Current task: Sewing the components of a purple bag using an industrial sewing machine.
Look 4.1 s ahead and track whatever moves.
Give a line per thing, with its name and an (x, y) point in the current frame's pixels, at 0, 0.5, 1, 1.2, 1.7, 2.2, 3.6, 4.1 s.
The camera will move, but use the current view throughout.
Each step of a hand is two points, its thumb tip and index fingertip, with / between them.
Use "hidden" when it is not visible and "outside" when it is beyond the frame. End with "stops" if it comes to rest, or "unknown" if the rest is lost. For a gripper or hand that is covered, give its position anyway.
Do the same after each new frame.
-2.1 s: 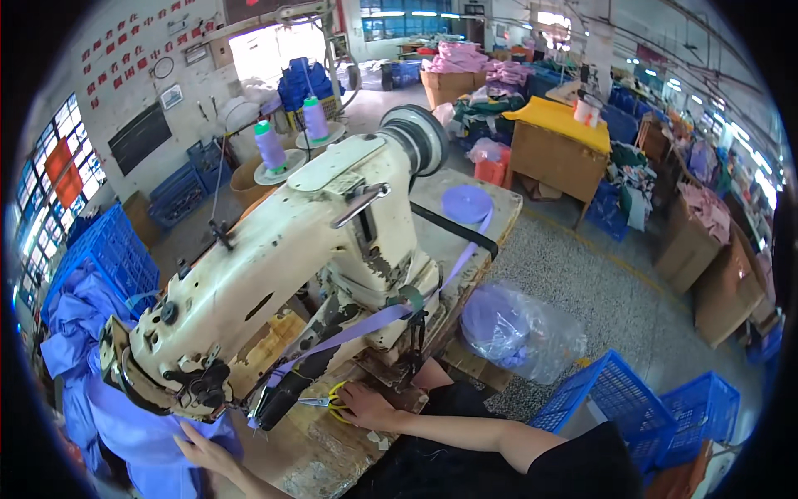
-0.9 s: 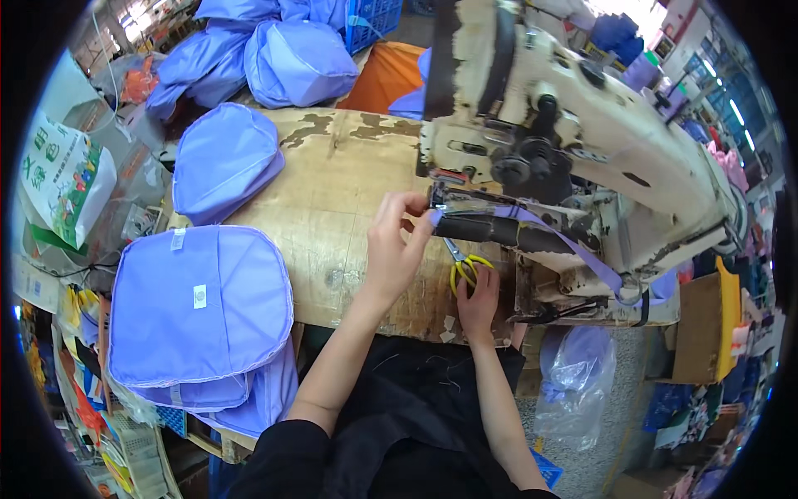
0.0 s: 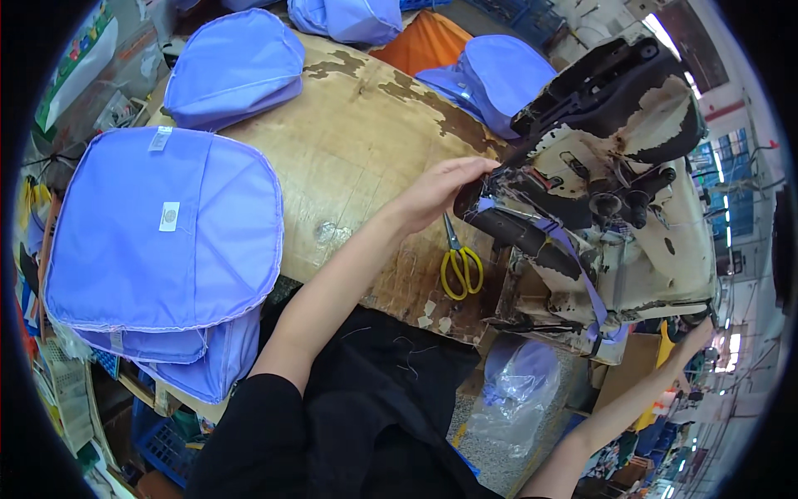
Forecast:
purple binding tape: (574, 256) (574, 256) (574, 256) (574, 256) (567, 245) (557, 233) (556, 237) (582, 264)
sewing machine handwheel: (698, 318) (711, 305) (708, 309) (709, 309) (705, 316) (705, 316) (705, 316) hidden
left hand: (482, 164)/(489, 167) (489, 165)/(497, 167) (481, 142)/(485, 152) (430, 146)/(436, 151) (471, 209)/(472, 204) (460, 205)/(459, 201) (478, 199)/(484, 176) (368, 275)/(376, 254)
right hand: (709, 313)/(702, 301) (713, 265)/(703, 264) (712, 266)/(703, 267) (715, 264)/(706, 266) (743, 276)/(736, 276) (583, 251)/(586, 241) (559, 256)/(556, 262) (474, 274)/(477, 268)

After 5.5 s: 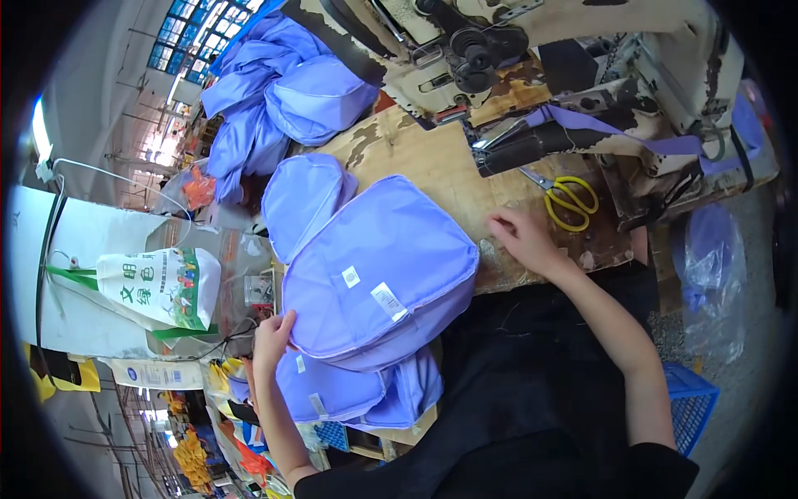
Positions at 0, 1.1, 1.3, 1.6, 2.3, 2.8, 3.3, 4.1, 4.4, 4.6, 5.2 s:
purple bag with white labels: (378, 272) (360, 214) (366, 203) (356, 190) (317, 164) (313, 250) (453, 241) (420, 271) (406, 260) (404, 244) (381, 196)
left hand: (291, 315)/(285, 327) (216, 248)/(219, 246) (216, 223)/(221, 224) (205, 202)/(215, 200) (184, 209)/(194, 198) (231, 369)/(235, 346) (341, 328)/(333, 308) (333, 291)/(347, 288) (304, 284)/(324, 274) (298, 260)/(316, 254) (277, 191)/(302, 186)
right hand: (496, 228)/(493, 223) (487, 184)/(493, 211) (492, 169)/(495, 195) (491, 170)/(494, 192) (477, 163)/(483, 199) (481, 164)/(474, 190) (496, 173)/(496, 185) (497, 227)/(516, 252) (492, 181)/(507, 207) (484, 159)/(498, 185) (487, 164)/(499, 198)

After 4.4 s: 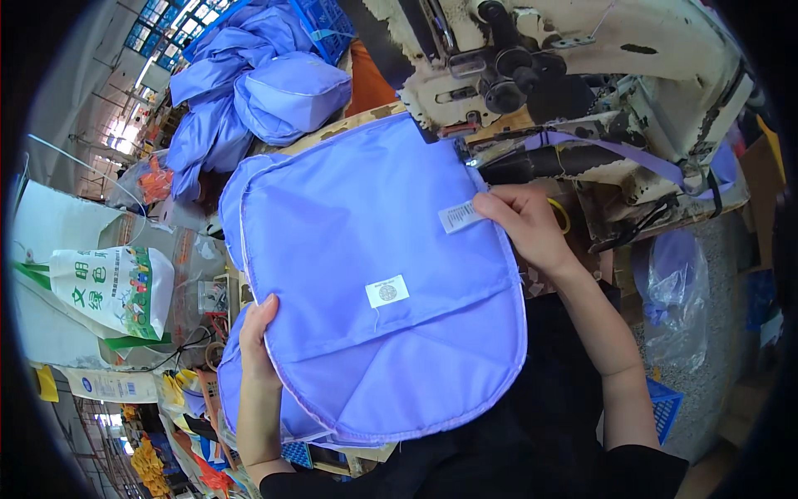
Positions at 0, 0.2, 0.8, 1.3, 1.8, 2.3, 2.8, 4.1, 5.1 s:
purple bag with white labels: (380, 277) (379, 259) (357, 207) (324, 183) (334, 236) (345, 228) (373, 229) (366, 291) (364, 216)
left hand: (271, 299)/(290, 287) (263, 273)/(282, 265) (246, 193)/(271, 189) (214, 200)/(234, 185) (291, 329)/(288, 283) (361, 314)/(379, 308) (313, 224)/(313, 216) (276, 300)/(279, 279) (256, 210)/(266, 207)
right hand: (479, 201)/(490, 228) (472, 178)/(482, 205) (475, 183)/(484, 218) (473, 187)/(477, 221) (482, 187)/(480, 206) (480, 205)/(479, 221) (464, 212)/(484, 246) (480, 181)/(479, 198) (480, 188)/(482, 207)

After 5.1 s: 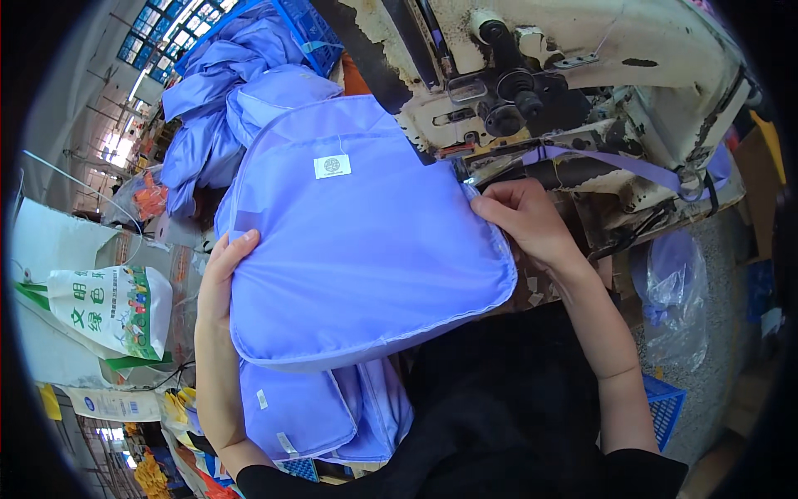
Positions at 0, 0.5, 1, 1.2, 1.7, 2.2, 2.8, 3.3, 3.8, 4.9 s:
purple bag with white labels: (362, 237) (337, 193) (316, 191) (303, 246) (345, 266) (367, 232) (348, 177) (303, 190) (337, 241) (389, 265)
purple binding tape: (617, 160) (617, 160) (617, 160) (617, 160) (617, 160) (617, 160) (617, 160) (556, 150) (612, 178) (620, 172)
left hand: (252, 234)/(262, 229) (237, 191)/(247, 187) (221, 214)/(228, 193) (224, 309)/(211, 271) (358, 367)/(367, 356) (319, 299)/(310, 274) (270, 195)/(266, 180) (217, 190)/(218, 169) (224, 243)/(227, 219) (264, 287)/(271, 246)
right hand: (477, 204)/(480, 224) (477, 203)/(480, 231) (457, 192)/(452, 234) (468, 188)/(459, 224) (539, 212)/(536, 220) unknown

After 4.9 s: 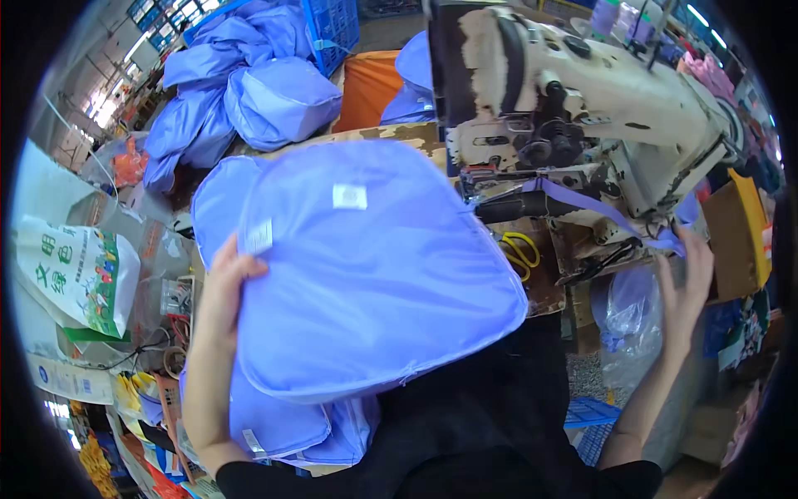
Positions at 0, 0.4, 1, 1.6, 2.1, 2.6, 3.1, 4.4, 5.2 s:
purple bag with white labels: (374, 268) (377, 307) (430, 297) stops
purple binding tape: (598, 208) (649, 243) stops
metal tape binder attachment: (501, 193) (501, 219) (517, 243) stops
left hand: (258, 271)/(267, 231) (317, 356)/(315, 331) (462, 209)/(449, 177) (477, 219)/(447, 173) (436, 234)/(435, 208) (481, 245)/(493, 207) (469, 240)/(476, 199) stops
right hand: (667, 262)/(675, 242) (497, 228)/(496, 212) (640, 224)/(640, 223) (700, 241)/(701, 232) (519, 198)/(510, 174) (507, 194)/(497, 175) (508, 189)/(502, 174) (501, 188)/(496, 174) (504, 184)/(499, 175)

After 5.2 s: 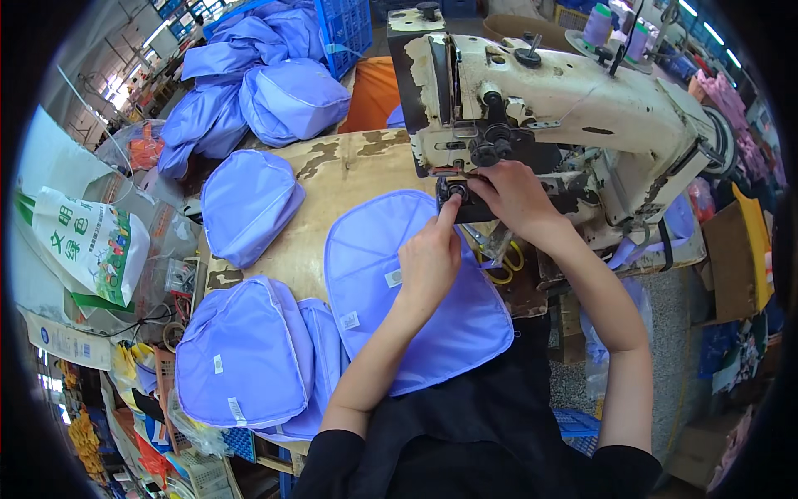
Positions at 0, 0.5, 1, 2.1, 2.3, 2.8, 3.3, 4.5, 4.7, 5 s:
small metal bobbin: hidden hidden hidden (643, 291) (657, 274) (636, 233) (650, 236) hidden hidden hidden
black thread snips: hidden hidden hidden hidden hidden (651, 233) (657, 221) (645, 207) (635, 200) (634, 194)
left hand: (445, 235)/(453, 201) (445, 235)/(453, 201) (445, 235)/(452, 202) (641, 302)/(649, 296) (653, 279)/(659, 277) (629, 223)/(634, 220) (652, 236)/(656, 231) (632, 301)/(628, 304) (647, 287)/(645, 293) (648, 318)/(647, 324)
right hand: (480, 187)/(477, 179) (485, 195)/(482, 183) (483, 192)/(480, 178) (637, 201)/(636, 209) (614, 192)/(613, 204) (646, 232)/(644, 228) (650, 216)/(646, 217) (634, 214)/(633, 212) (631, 195)/(632, 195) (630, 196)/(631, 202)

